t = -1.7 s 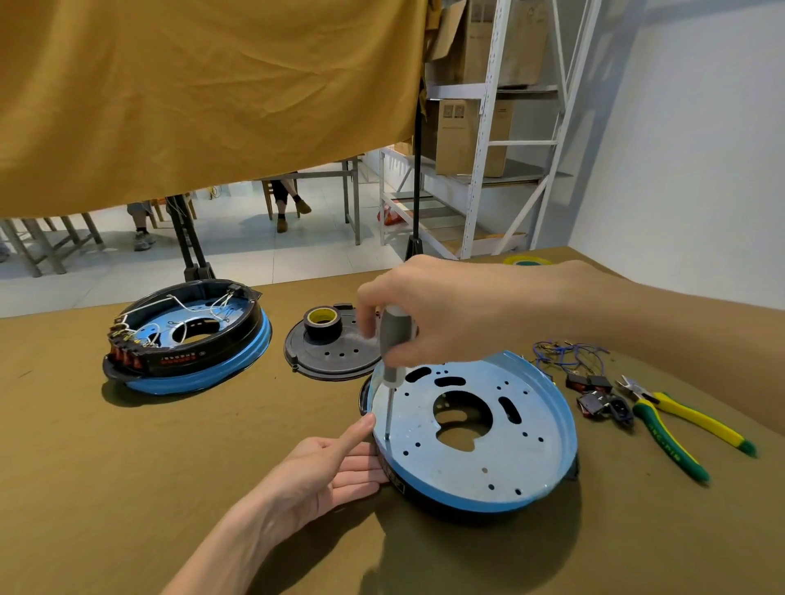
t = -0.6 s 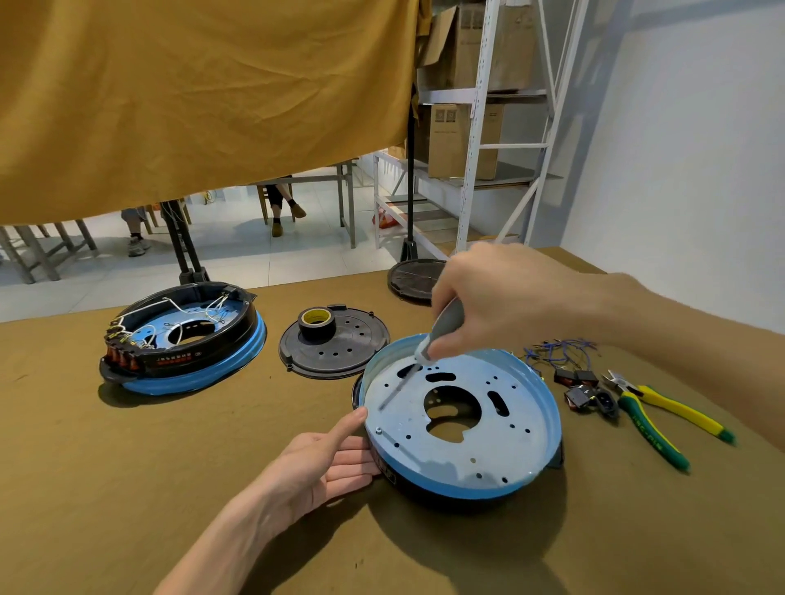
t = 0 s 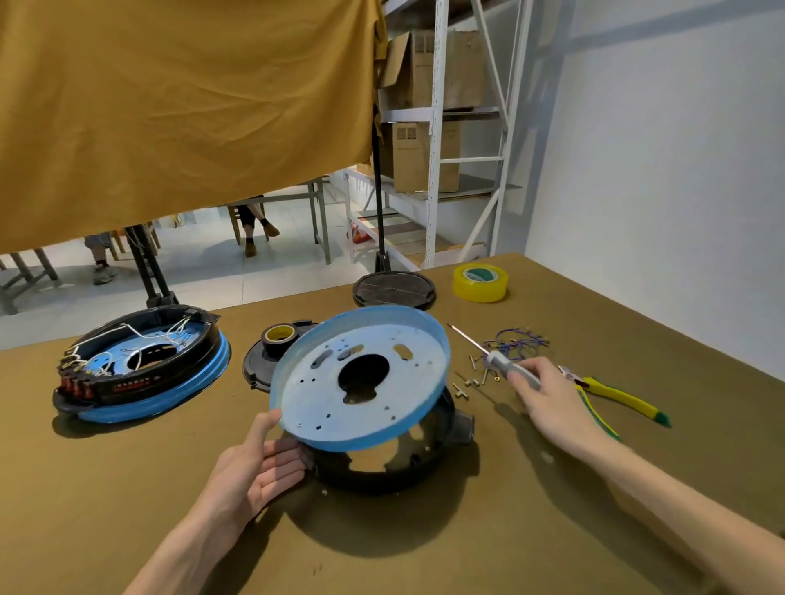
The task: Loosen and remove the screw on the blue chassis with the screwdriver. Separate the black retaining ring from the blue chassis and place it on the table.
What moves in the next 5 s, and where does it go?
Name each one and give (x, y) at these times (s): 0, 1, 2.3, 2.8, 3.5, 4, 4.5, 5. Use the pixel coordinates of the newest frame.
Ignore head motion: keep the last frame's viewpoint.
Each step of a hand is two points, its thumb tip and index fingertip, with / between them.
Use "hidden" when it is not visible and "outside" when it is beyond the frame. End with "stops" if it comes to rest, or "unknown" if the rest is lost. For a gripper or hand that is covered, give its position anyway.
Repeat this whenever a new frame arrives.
gray-handled screwdriver: (497, 361) (533, 415) stops
round blue chassis plate: (361, 377) (363, 389) (363, 391) (358, 390) (363, 379) (379, 355) (453, 297) (450, 321)
black retaining ring: (380, 436) (375, 439) (376, 439) (374, 437) (369, 435) (371, 429) (348, 427) (298, 396)
small silver screw: (296, 426) (296, 426) (358, 365) (466, 384) hidden hidden hidden hidden
left hand: (288, 413)/(295, 444) (300, 423)/(300, 447) (296, 418)/(301, 441) (290, 417)/(295, 446) (295, 410)/(308, 437) (307, 426)/(314, 440) (274, 441)/(278, 452) (230, 428)/(239, 435)
right hand: (509, 368)/(511, 371) (341, 400)/(334, 394) (393, 349)/(394, 347) (481, 391)/(475, 391) (340, 455)/(343, 426) (369, 389)/(361, 391) (472, 273)/(464, 266) (512, 322)/(496, 314)

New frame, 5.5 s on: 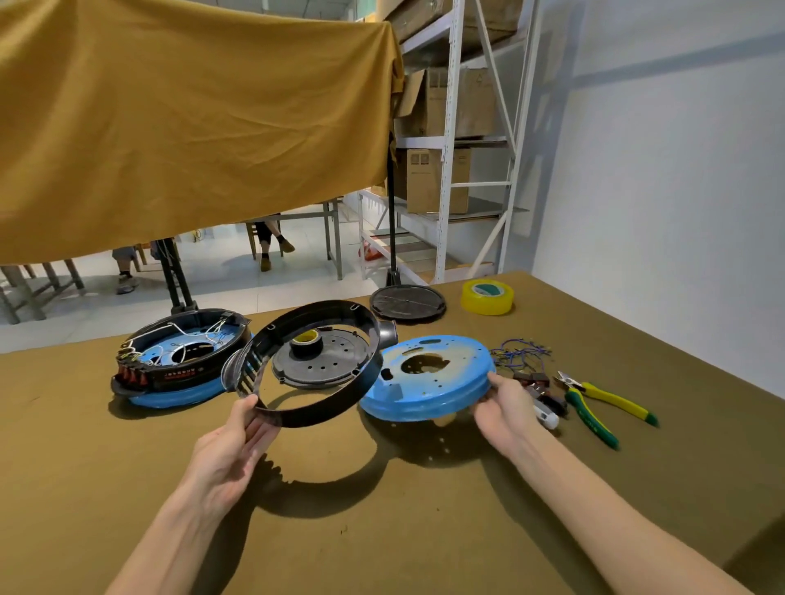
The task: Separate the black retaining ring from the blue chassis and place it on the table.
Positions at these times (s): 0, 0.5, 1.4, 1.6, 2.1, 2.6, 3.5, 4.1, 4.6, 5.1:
round blue chassis plate: (426, 375) (418, 390) (420, 391) (420, 391) (420, 391) (420, 391) (371, 425) (369, 420) (369, 420) (404, 413)
black retaining ring: (310, 363) (368, 371) (432, 334) (448, 324) (474, 332) (555, 328) (503, 316) (463, 443) (460, 484) (453, 489)
small metal nut: hidden hidden hidden hidden (447, 349) (491, 391) (496, 419) stops
left hand: (258, 402)/(266, 408) (317, 400)/(322, 408) (389, 326)/(394, 313) (409, 295)/(413, 286) (442, 341)/(447, 343) (489, 388)/(495, 374) (421, 483)/(391, 424) (352, 418)/(369, 420) (339, 439)/(322, 418) (377, 394)/(329, 410)
right hand: (483, 377)/(472, 366) (485, 404)/(479, 409) (428, 341)/(421, 338) (452, 302)/(446, 307) (506, 283)/(496, 304) (571, 292)/(573, 307) (491, 343)/(496, 326) (528, 389)/(511, 402) (517, 448)/(516, 468) (508, 444)/(501, 450)

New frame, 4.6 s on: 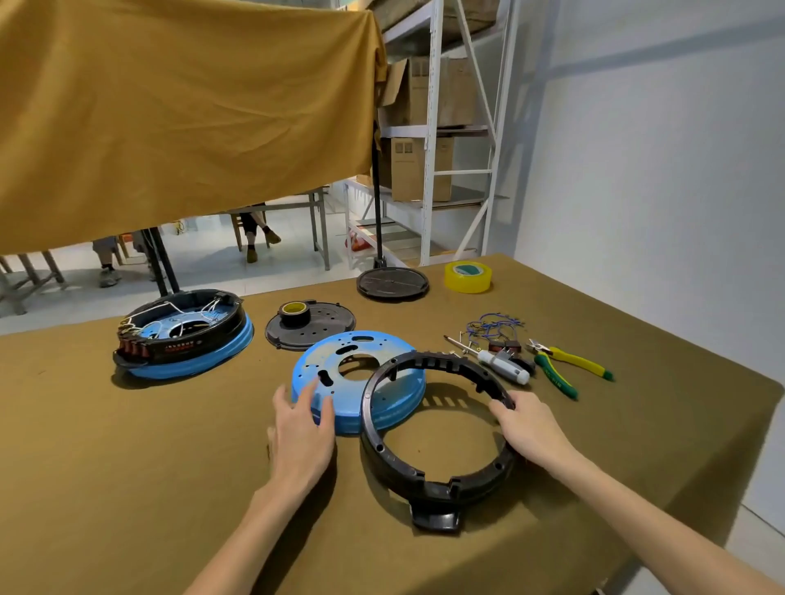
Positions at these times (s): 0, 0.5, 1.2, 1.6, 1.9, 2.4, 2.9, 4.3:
gray-handled screwdriver: (488, 358) (488, 358) (488, 358) (488, 358) (490, 353) (534, 405) (528, 397) (528, 397)
round blue chassis plate: (358, 379) (389, 376) (378, 321) (369, 330) stops
black retaining ring: (439, 432) (433, 436) (441, 417) (412, 426) (413, 433) (404, 421) (409, 416) (412, 419)
green and yellow pliers: (562, 366) (562, 366) (562, 366) (562, 366) (562, 366) (562, 366) (569, 361) (550, 410)
left hand: (330, 396)/(314, 381) (364, 360)/(321, 377) (365, 318)/(316, 325) (345, 324)/(309, 328) (362, 382)/(360, 363) (344, 392)/(342, 371) (348, 386)/(348, 367) (350, 398)/(343, 375)
right hand: (489, 399)/(488, 416) (480, 396)/(475, 401) (483, 377)/(480, 386) (450, 357)/(453, 366) (489, 360)/(498, 351) (524, 409)/(533, 410) (542, 364)/(556, 360) (516, 391)/(536, 380)

